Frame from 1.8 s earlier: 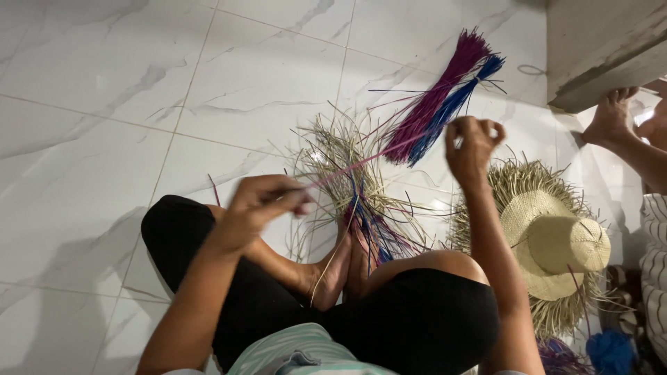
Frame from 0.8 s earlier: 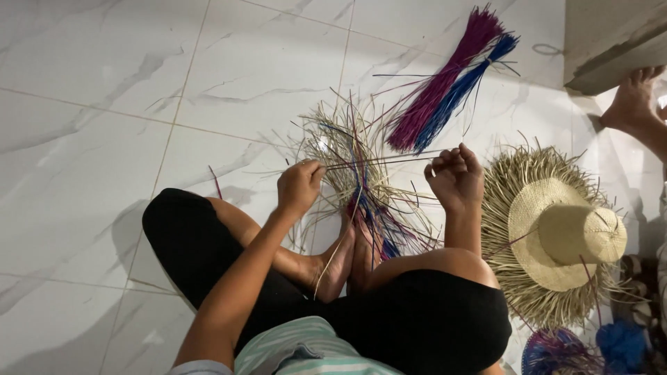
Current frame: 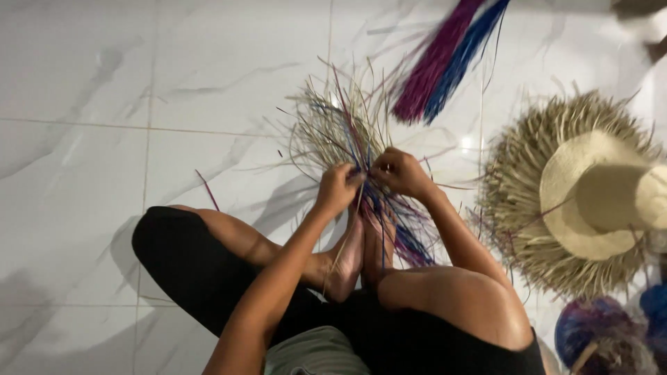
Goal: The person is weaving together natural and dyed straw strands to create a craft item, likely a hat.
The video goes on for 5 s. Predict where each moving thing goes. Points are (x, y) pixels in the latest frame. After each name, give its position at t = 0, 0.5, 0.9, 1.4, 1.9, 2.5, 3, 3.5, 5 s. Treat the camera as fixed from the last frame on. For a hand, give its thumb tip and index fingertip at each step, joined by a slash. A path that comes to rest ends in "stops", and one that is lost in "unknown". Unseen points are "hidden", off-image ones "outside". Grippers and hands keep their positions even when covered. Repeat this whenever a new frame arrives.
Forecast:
partly woven natural, blue and purple straw piece: (363, 173) (374, 171) (373, 167) (375, 166) (373, 169) (380, 162) (378, 170) stops
left hand: (361, 178)/(355, 173) (364, 183)/(361, 186) (361, 180)/(360, 181) (362, 180)/(361, 180) (362, 180)/(360, 181) (365, 176)/(362, 179) (366, 181)/(359, 183) (364, 181)/(351, 184) (365, 177)/(354, 183)
right hand: (372, 175)/(376, 172) (369, 181)/(374, 180) (368, 178)/(374, 177) (367, 169)/(374, 168) (365, 194)/(366, 192) (374, 157)/(373, 158) (368, 194)/(372, 197) (362, 202)/(366, 204) (377, 175)/(381, 175)

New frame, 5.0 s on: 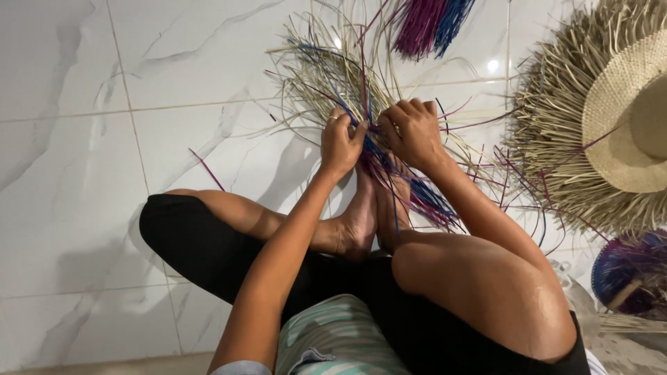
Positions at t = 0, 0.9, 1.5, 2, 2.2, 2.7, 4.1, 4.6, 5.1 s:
partly woven natural, blue and purple straw piece: (370, 129) (362, 128) (357, 133) (356, 134) (356, 134) (356, 132) (353, 132) (356, 131) (360, 132)
left hand: (367, 125)/(354, 134) (356, 116)/(352, 124) (348, 144)/(347, 141) (352, 137)/(351, 140) (353, 139)/(352, 138) (352, 136)/(351, 133) (354, 132)/(355, 130) stops
right hand: (380, 122)/(385, 121) (369, 129)/(379, 128) (357, 134)/(361, 125) (355, 133)/(362, 125) (355, 134)/(362, 130) (357, 126)/(363, 122) (357, 132)/(359, 136) (349, 119)/(359, 119) (363, 138)/(373, 137)

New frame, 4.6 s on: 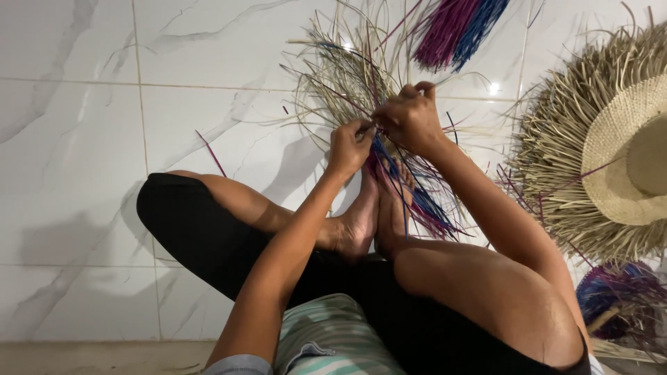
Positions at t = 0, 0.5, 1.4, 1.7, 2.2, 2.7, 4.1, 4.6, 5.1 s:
partly woven natural, blue and purple straw piece: (375, 130) (379, 132) (379, 131) (380, 130) (374, 127) (372, 130) (384, 140) (391, 142) (395, 143)
left hand: (372, 130)/(375, 128) (375, 131)/(376, 128) (380, 133)/(381, 132) (379, 131)/(380, 131) (370, 131)/(371, 132) (365, 133)/(362, 134) (384, 144)/(379, 144) (387, 146)/(383, 147) (390, 148)/(386, 147)
right hand: (371, 118)/(381, 119) (381, 138)/(392, 139) (385, 126)/(383, 131) (391, 101)/(386, 102) (371, 127)/(376, 116) (372, 130)/(379, 125) unknown

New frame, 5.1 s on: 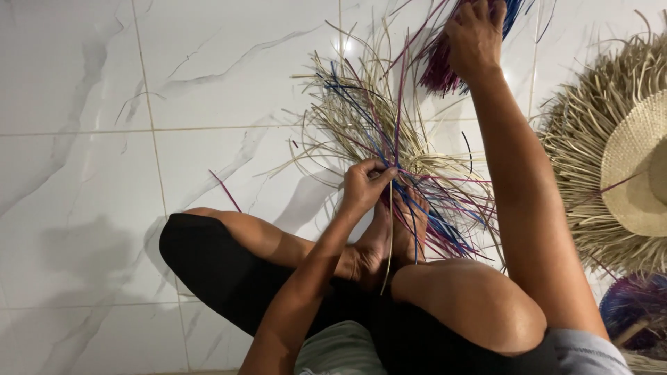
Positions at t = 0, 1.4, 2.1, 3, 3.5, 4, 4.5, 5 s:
partly woven natural, blue and purple straw piece: (396, 171) (394, 157) stops
single purple straw strand: (450, 42) (402, 131) (388, 150) (451, 130) (359, 176) (404, 152) (378, 157) (376, 161)
left hand: (394, 173)/(390, 173) (350, 180)/(350, 185) (377, 158)/(379, 157) (330, 222)/(332, 223) (356, 185)/(355, 189) (347, 220)/(349, 229) (337, 188)/(345, 191) (345, 199)/(350, 198)
right hand: (451, 26)/(450, 29) (457, 95)/(463, 98) (396, 149)/(403, 154) unknown

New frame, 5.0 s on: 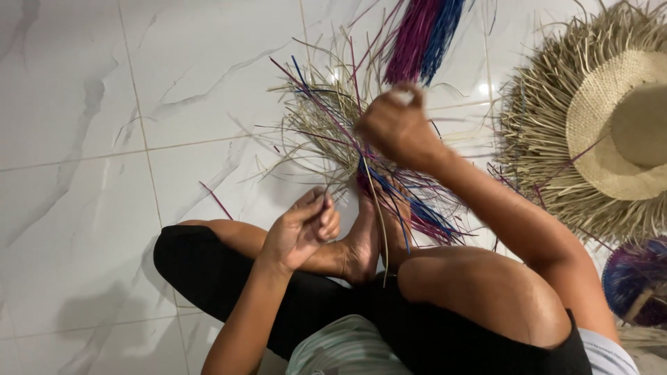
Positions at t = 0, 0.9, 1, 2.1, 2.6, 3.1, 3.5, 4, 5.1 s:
single purple straw strand: (349, 165) (345, 173) (355, 159) (365, 153) (350, 163) (361, 157) (360, 153) hidden hidden
left hand: (321, 204)/(326, 202) (318, 197)/(325, 197) (296, 201)/(300, 197) (320, 176)/(322, 176) (269, 177)/(269, 176) (361, 157)/(356, 157) (361, 158)/(360, 159) (363, 158)/(363, 157) (365, 159)/(365, 159)
right hand: (365, 118)/(360, 125) (356, 153)/(349, 154) (397, 104)/(384, 105) (432, 115)/(434, 114) (374, 163)/(384, 161) (367, 157)/(373, 153) (362, 156)/(368, 151) (369, 166)/(378, 167) (373, 162)/(371, 161)

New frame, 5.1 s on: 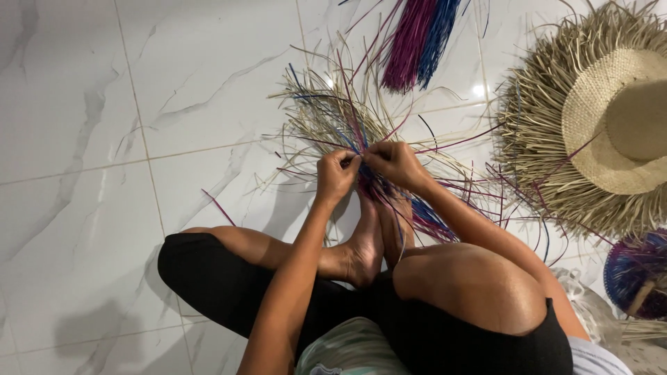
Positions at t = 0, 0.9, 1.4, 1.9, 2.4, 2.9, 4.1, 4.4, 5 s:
right hand: (368, 161)/(366, 161) (372, 185)/(371, 183) (362, 171)/(364, 172) (371, 170)/(378, 168) (374, 178)/(377, 168) (369, 155)/(378, 154) (369, 156)/(376, 155) (361, 152)/(367, 147) (359, 154)/(363, 149)

